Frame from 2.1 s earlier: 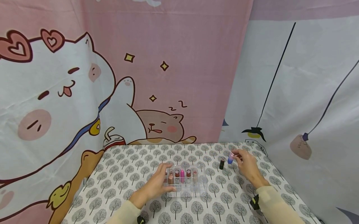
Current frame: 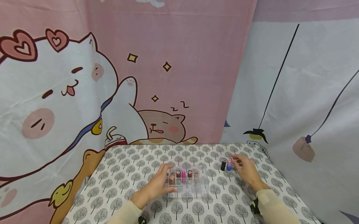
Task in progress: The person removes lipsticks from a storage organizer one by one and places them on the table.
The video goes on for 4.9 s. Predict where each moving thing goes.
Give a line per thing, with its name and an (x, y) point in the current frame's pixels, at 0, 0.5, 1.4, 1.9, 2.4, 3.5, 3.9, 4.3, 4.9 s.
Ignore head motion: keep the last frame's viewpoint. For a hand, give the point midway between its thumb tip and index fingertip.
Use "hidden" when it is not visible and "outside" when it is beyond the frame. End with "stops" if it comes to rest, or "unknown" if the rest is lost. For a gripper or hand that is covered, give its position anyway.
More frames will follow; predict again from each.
right hand: (236, 159) (236, 158) (226, 161) (217, 165) (208, 169) (183, 175) (178, 178) (175, 180) (174, 181)

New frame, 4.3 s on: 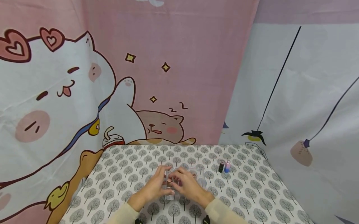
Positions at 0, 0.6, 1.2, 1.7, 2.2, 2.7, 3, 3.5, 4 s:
right hand: (173, 182) (172, 183) (171, 183) (172, 182) (173, 181) (174, 180) (176, 179) (177, 178) (179, 176)

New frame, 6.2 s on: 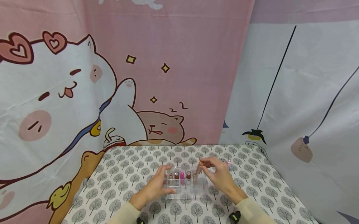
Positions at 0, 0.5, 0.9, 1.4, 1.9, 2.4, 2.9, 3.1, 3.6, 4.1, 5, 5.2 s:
rose-gold brown lipstick: (199, 168) (204, 165) (210, 163) (218, 159) (223, 158) (228, 157) (233, 156) (234, 156) (237, 157) (238, 158) (237, 163) (237, 164)
right hand: (205, 165) (212, 162) (216, 160) (225, 157) (231, 155) (236, 154) (241, 153) (242, 152) (244, 153) (245, 155) (244, 159) (244, 160)

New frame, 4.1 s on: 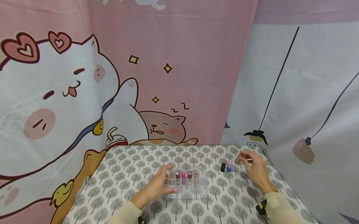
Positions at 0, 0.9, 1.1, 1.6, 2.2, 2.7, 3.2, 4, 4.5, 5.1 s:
rose-gold brown lipstick: (239, 159) (239, 163) (238, 164) (237, 166) stops
right hand: (246, 156) (245, 159) (245, 161) (244, 162) (243, 163) (242, 164) (242, 163) (241, 160) (237, 159) (229, 160)

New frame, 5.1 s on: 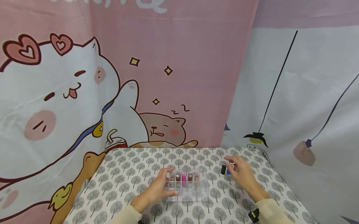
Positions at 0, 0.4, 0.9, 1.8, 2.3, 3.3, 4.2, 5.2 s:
right hand: (230, 162) (226, 163) (218, 165) (208, 170) (206, 172) (200, 176) stops

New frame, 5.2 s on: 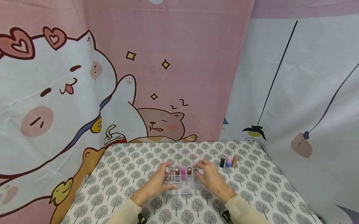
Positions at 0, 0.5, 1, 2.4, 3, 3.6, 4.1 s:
clear-capped silver and pink lipstick: (196, 174) (196, 172) (197, 171) (201, 166) (204, 164) (210, 163) (219, 161)
right hand: (198, 170) (200, 169) (200, 168) (206, 162) (210, 160) (216, 158) (224, 157)

